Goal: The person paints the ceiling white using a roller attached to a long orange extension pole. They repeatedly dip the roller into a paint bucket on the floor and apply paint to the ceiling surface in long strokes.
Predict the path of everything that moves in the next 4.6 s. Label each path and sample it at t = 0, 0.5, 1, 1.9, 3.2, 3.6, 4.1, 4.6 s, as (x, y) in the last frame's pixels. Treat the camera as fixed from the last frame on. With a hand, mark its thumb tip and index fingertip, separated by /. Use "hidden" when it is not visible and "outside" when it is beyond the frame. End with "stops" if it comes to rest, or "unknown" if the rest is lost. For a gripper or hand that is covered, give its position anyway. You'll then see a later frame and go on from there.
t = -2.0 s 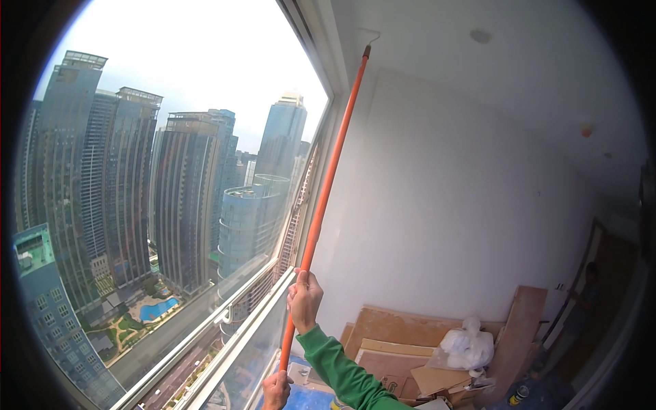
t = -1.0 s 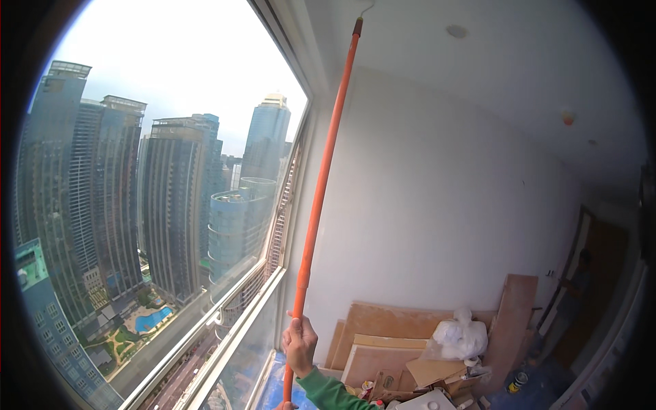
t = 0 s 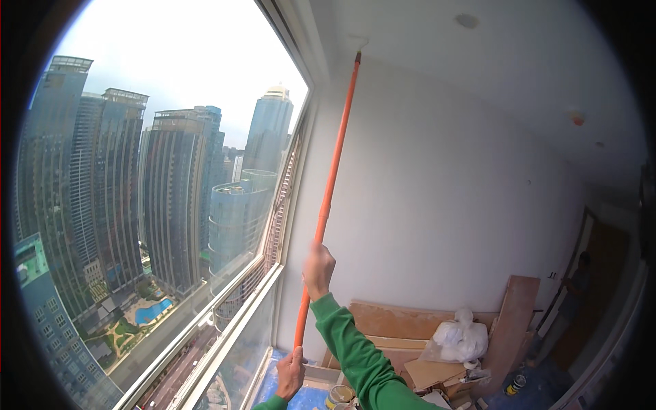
paint roller on orange extension pole: (329, 191) (335, 181) (332, 188) (332, 172) (339, 180) (329, 193) (341, 214) (367, 223)
left hand: (298, 348)/(306, 364) (310, 319)/(318, 338) (307, 339)/(315, 355) (308, 302)/(315, 323) (315, 336)/(323, 351) (300, 383)/(308, 392) (290, 394)/(300, 396) (361, 248)/(372, 261)
right hand: (318, 242)/(307, 245) (330, 215)/(320, 220) (325, 231)/(314, 235) (327, 202)/(318, 207) (333, 226)/(322, 230) (315, 280)/(306, 275) (325, 342)/(316, 334) (341, 369)/(333, 362)

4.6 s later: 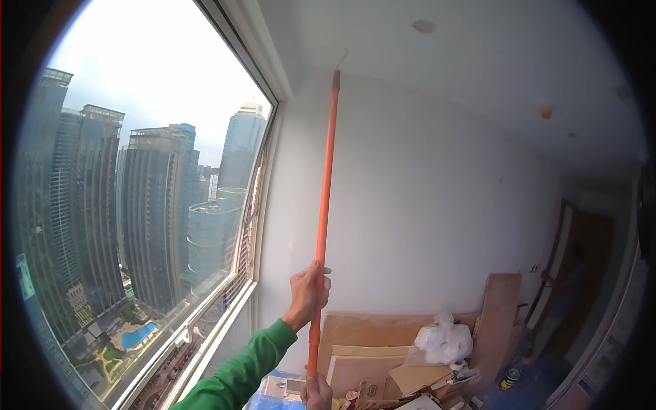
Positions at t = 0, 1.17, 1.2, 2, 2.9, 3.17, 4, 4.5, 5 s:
paint roller on orange extension pole: (322, 236) (301, 209) (301, 207) (304, 202) (309, 216) (304, 215) (316, 217) stops
left hand: (315, 260)/(328, 272) (306, 185)/(310, 196) (306, 183)/(311, 194) (312, 166)/(314, 175) (311, 197)/(318, 208) (301, 208)/(312, 220) (308, 234)/(321, 244) (318, 219)/(326, 230) (322, 196)/(327, 207)
right hand: (311, 379)/(304, 373) (283, 338)/(273, 343) (283, 335)/(273, 340) (288, 303)/(277, 312) (288, 381)/(283, 388) (283, 398)/(279, 400) outside (297, 390)/(289, 392) (299, 357)/(293, 364)

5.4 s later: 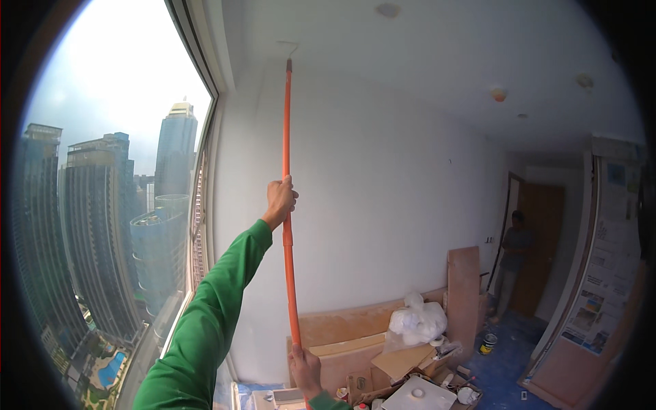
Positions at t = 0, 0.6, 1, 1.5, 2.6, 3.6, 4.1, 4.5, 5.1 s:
paint roller on orange extension pole: (287, 215) (288, 209) (308, 219) (325, 214) (346, 224) (315, 220) (304, 209) (311, 207) (334, 217)
left hand: (288, 175)/(292, 188) (289, 161)/(290, 172) (309, 184)/(312, 196) (332, 212)/(336, 225) (359, 237)/(360, 250) (320, 192)/(319, 201) (311, 172)/(307, 181) (320, 176)/(315, 184) (348, 220)/(339, 224)
right hand: (296, 345)/(289, 359) (298, 321)/(290, 338) (326, 361)/(318, 373) (339, 397)/(333, 402) outside (330, 353)/(325, 371) (317, 318)/(312, 340) (327, 329)/(321, 349) (347, 391)/(343, 403)

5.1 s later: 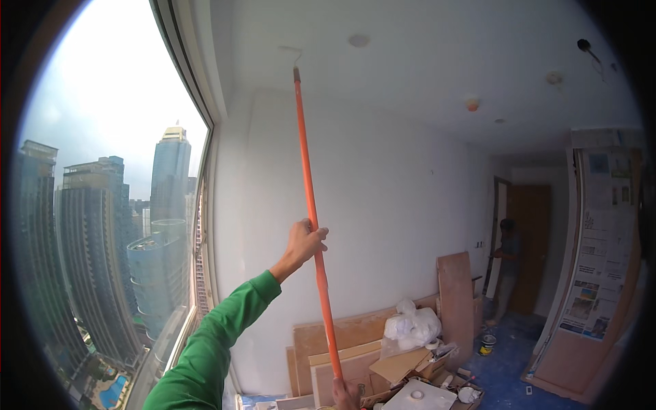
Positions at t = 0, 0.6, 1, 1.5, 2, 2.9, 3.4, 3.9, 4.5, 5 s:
paint roller on orange extension pole: (315, 228) (336, 237) (318, 237) (284, 233) (272, 238) (292, 289) (348, 360) (350, 376) (344, 339) (337, 252)
left hand: (325, 229)/(319, 233) (355, 263)/(349, 266) (334, 273)/(334, 268) (292, 250)/(293, 258) (277, 230)/(278, 237) (307, 263)/(310, 267) (350, 337)/(351, 337) (354, 360)/(355, 359) (347, 324)/(346, 324) (344, 181)/(337, 187)
right hand: (336, 379)/(334, 392) outside outside (307, 409)/(302, 409) (289, 390)/(289, 397) outside outside outside (389, 384)/(402, 361) outside

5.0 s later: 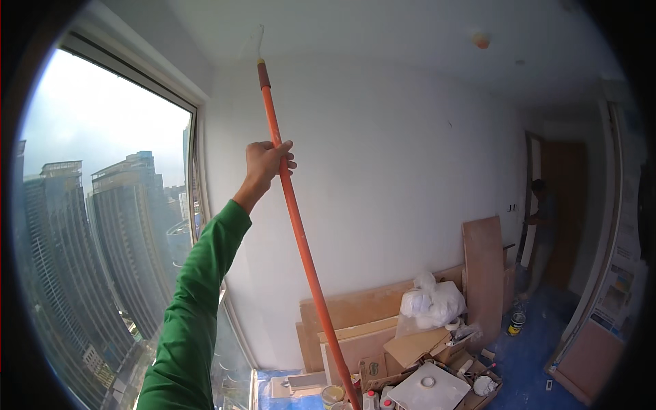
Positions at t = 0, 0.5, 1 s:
paint roller on orange extension pole: (298, 231) (297, 215) (278, 210)
left hand: (291, 144)/(288, 153) (295, 118)/(291, 126) (283, 125)/(279, 133)
right hand: outside (328, 401)/(326, 402) (304, 388)/(303, 389)

